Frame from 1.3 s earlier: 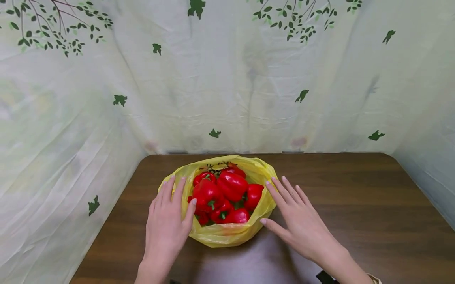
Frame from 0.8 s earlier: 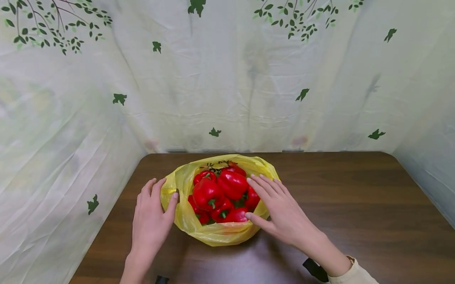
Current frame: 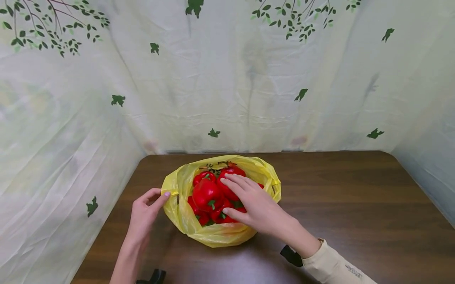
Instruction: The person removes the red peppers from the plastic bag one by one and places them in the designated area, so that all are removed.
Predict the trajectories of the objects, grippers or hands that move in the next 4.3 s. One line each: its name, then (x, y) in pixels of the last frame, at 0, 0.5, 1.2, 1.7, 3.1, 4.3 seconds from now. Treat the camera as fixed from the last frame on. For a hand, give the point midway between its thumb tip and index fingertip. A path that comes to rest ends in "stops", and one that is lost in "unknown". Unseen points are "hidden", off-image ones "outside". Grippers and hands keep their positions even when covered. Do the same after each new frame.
red bell pepper: (206, 195) (206, 195) (204, 197) (205, 196) (238, 192) (295, 177)
right hand: (215, 196) (205, 198) (196, 200) (199, 197) (234, 196) (291, 180)

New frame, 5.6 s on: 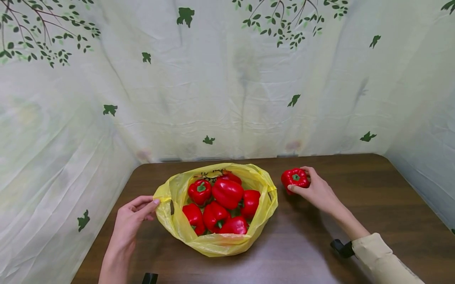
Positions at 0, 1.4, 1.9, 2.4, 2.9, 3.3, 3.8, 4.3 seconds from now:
right hand: (289, 177) (289, 168) (273, 166) (248, 181) (226, 197) stops

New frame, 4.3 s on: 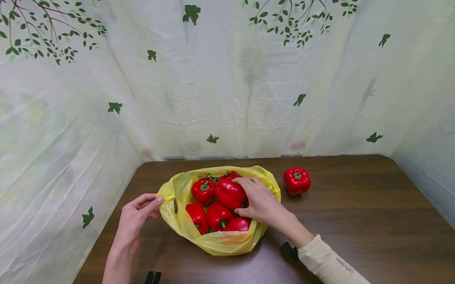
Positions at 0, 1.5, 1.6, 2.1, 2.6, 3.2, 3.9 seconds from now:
red bell pepper: (230, 192) (238, 196) (240, 195) (256, 199) (284, 191) (313, 181) (330, 177)
right hand: (227, 195) (235, 198) (238, 197) (255, 202) (277, 194) (306, 183) (324, 177)

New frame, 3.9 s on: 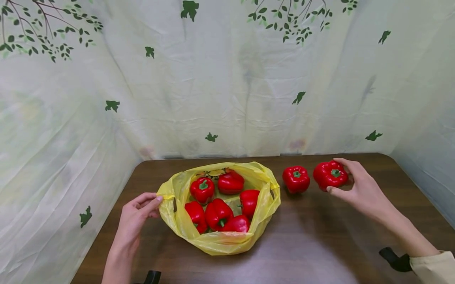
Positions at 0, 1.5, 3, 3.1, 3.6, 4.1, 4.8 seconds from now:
red bell pepper: (330, 175) (320, 177) stops
right hand: (323, 175) (314, 173) (260, 177) (254, 178) (233, 196) (239, 201) (237, 196)

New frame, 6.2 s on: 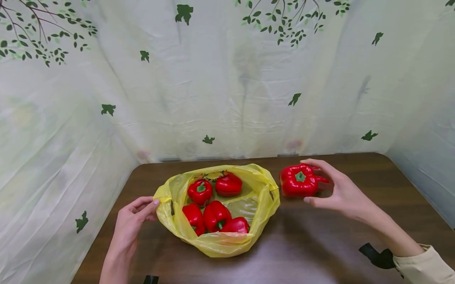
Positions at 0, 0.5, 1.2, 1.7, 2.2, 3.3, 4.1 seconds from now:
red bell pepper: (299, 181) (339, 180) (356, 180) (350, 181) (345, 179) stops
right hand: (295, 181) (337, 181) (354, 179) (347, 178) (342, 177) (340, 171) (309, 180)

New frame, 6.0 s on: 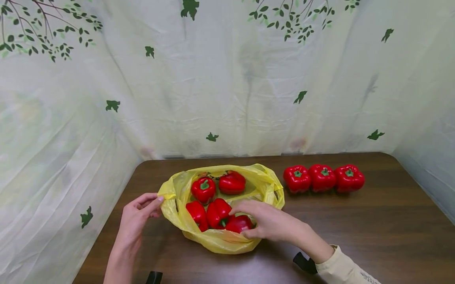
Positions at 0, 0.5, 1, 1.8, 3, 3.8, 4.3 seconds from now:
red bell pepper: (239, 225) (240, 228) (240, 223) (243, 217) (290, 198) (327, 193) (357, 186)
right hand: (229, 224) (234, 231) (233, 224) (238, 218) (279, 199) (319, 195) (349, 188)

